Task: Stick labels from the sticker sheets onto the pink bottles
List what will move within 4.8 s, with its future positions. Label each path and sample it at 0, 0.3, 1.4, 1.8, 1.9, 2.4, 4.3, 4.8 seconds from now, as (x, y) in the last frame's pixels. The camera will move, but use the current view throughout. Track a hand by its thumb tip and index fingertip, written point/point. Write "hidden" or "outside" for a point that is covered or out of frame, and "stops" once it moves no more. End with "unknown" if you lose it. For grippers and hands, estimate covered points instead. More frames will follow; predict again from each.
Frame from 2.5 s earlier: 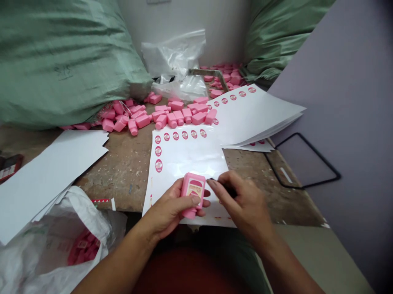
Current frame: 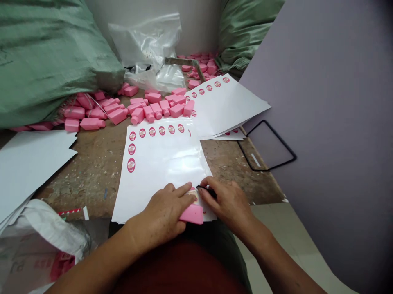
pink bottle: (191, 214) (191, 213) (192, 215) (191, 213) (184, 195) (169, 173) (161, 193) hidden
black tweezers: (208, 190) (207, 190) (208, 189) (208, 190) (208, 191) (225, 183) (205, 170) (209, 171)
pink and cream label: (193, 196) (193, 196) (193, 196) (193, 196) (194, 194) (203, 187) (163, 191) hidden
left hand: (179, 223)/(197, 202) (179, 222)/(197, 203) (181, 224)/(195, 204) (186, 223)/(197, 203) (188, 207)/(190, 192) (176, 172)/(176, 167) (169, 208)/(165, 183) (64, 187)/(62, 167)
right hand: (202, 188)/(201, 190) (201, 188)/(201, 190) (201, 187)/(202, 189) (203, 188)/(202, 189) (200, 188)/(202, 190) (210, 180)/(223, 190) (190, 170)/(199, 171) (196, 172)/(201, 169)

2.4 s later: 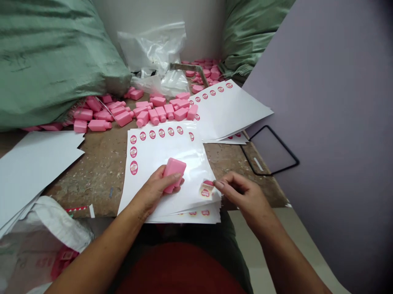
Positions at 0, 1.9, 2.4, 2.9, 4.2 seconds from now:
pink bottle: (174, 174) (168, 192) hidden hidden hidden
pink bottle: (99, 125) (99, 125) (99, 125) (96, 123) (182, 170)
black tweezers: (228, 185) (209, 173) (212, 174) (213, 173) (218, 191)
pink and cream label: (206, 189) (169, 191) hidden hidden hidden
left hand: (181, 173)/(180, 169) (174, 207)/(170, 184) (74, 185)/(73, 166) (111, 125)/(107, 123) (190, 169)/(188, 163)
right hand: (214, 182)/(226, 193) (194, 172)/(203, 173) (200, 174)/(204, 172) (202, 173)/(208, 175) (211, 189)/(209, 189)

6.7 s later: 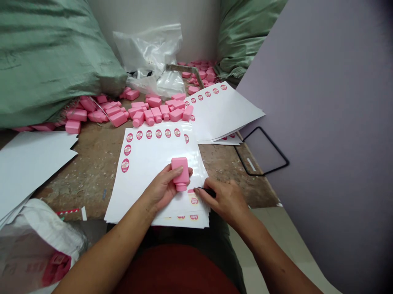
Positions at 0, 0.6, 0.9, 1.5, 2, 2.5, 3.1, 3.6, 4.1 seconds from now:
pink bottle: (180, 173) (179, 173) (179, 174) (177, 175) (181, 179) (180, 187) (177, 186) (176, 191) outside
black tweezers: (208, 192) (210, 196) (210, 205) (208, 191) (218, 177) (200, 179) (195, 180) (195, 178) (216, 209)
pink and cream label: (193, 198) (193, 198) (193, 198) (193, 197) (196, 182) (182, 188) (182, 185) (178, 192) (4, 267)
left hand: (183, 167)/(184, 164) (181, 168)/(183, 164) (181, 168)/(183, 164) (181, 169)/(182, 165) (177, 164)/(185, 166) (167, 166)/(188, 171) (184, 182)/(182, 172) (191, 204)/(184, 179) (9, 263)/outside
right hand: (199, 190)/(207, 195) (202, 194)/(198, 187) (198, 203)/(191, 192) (199, 191)/(201, 194) (200, 178)/(204, 170) (186, 180)/(189, 161) (186, 177)/(183, 160) (178, 175)/(177, 169) (199, 212)/(199, 200)

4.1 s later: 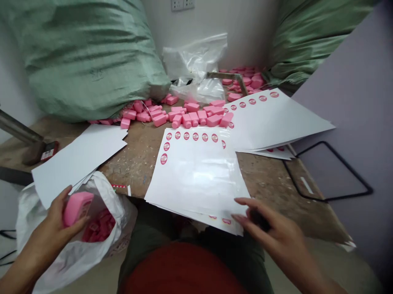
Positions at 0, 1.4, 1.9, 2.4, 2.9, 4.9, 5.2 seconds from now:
pink bottle: (125, 123) (125, 123) (125, 123) (125, 123) (125, 123) (139, 133) (164, 162)
black tweezers: (258, 218) (262, 191) (259, 184) (376, 93) (310, 90) (224, 187) (227, 180)
white sticker sheet: (195, 170) (201, 169) (199, 169) (293, 122) (270, 116) (273, 120) (273, 120)
left hand: (90, 207)/(72, 187) (161, 198)/(166, 197) (161, 198)/(166, 194) (160, 197)/(162, 184) (161, 198)/(165, 185) (145, 133)/(143, 125) (161, 149)/(165, 149)
right hand: (238, 216)/(236, 205) (244, 187)/(244, 190) (241, 183)/(239, 172) (356, 104)/(350, 97) (304, 97)/(309, 93) (219, 188)/(211, 181) (214, 178)/(210, 172)

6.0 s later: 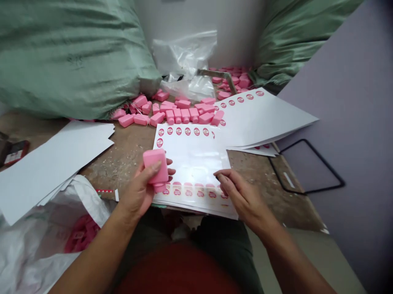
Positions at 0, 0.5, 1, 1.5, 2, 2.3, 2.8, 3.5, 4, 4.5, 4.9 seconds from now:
pink bottle: (156, 168) (192, 202) (192, 202) (195, 202) (195, 201) (191, 197) (179, 174) (187, 184) (188, 185) (190, 187) (192, 188)
black tweezers: (222, 180) (216, 187) (210, 187) (217, 188) (216, 188) (217, 188) (235, 185) (221, 186) (219, 185) (219, 187) (215, 190)
pink and cream label: (211, 191) (211, 191) (211, 191) (211, 191) (211, 191) (211, 191) (211, 183) (192, 187) (194, 186) (192, 187) (195, 189)
left hand: (164, 163)/(164, 157) (190, 212)/(197, 194) (190, 213)/(197, 194) (191, 213)/(200, 195) (191, 213)/(199, 193) (193, 208)/(195, 192) (188, 170)/(182, 169) (176, 161)/(193, 168) (194, 178)/(195, 170) (197, 185)/(194, 170) (199, 187)/(195, 172)
right hand: (218, 177)/(213, 178) (211, 185)/(208, 184) (207, 184)/(205, 185) (211, 186)/(208, 187) (210, 185)/(207, 187) (211, 186)/(210, 187) (213, 178)/(223, 189) (200, 179)/(211, 190) (199, 178)/(209, 188) (208, 184)/(209, 185) (203, 186)/(202, 185)

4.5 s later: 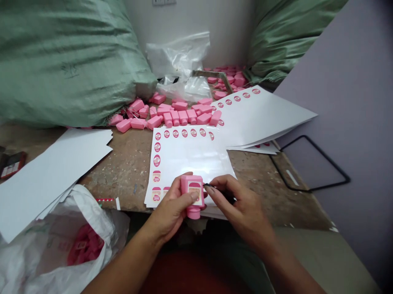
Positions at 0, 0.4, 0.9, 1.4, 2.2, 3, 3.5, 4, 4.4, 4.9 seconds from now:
black tweezers: (222, 193) (218, 195) (220, 189) (234, 180) (219, 188) (216, 185) (241, 182) (226, 189) (225, 199) (224, 192)
pink and cream label: (195, 194) (198, 195) (200, 194) (209, 192) (202, 196) (199, 192) (197, 193) (202, 196) (201, 196) (199, 194)
left hand: (200, 191)/(196, 175) (203, 194)/(197, 177) (202, 192)/(194, 173) (191, 190)/(189, 178) (182, 177)/(191, 172) (198, 186)/(191, 171) (200, 188)/(190, 171) (209, 199)/(191, 172) (204, 199)/(191, 176) (208, 200)/(190, 172)
right hand: (211, 189)/(212, 191) (206, 192)/(205, 191) (203, 190)/(206, 192) (220, 176)/(223, 181) (204, 186)/(213, 164) (201, 184)/(208, 164) (220, 179)/(222, 180) (208, 188)/(210, 190) (220, 193)/(219, 197) (205, 191)/(209, 196)

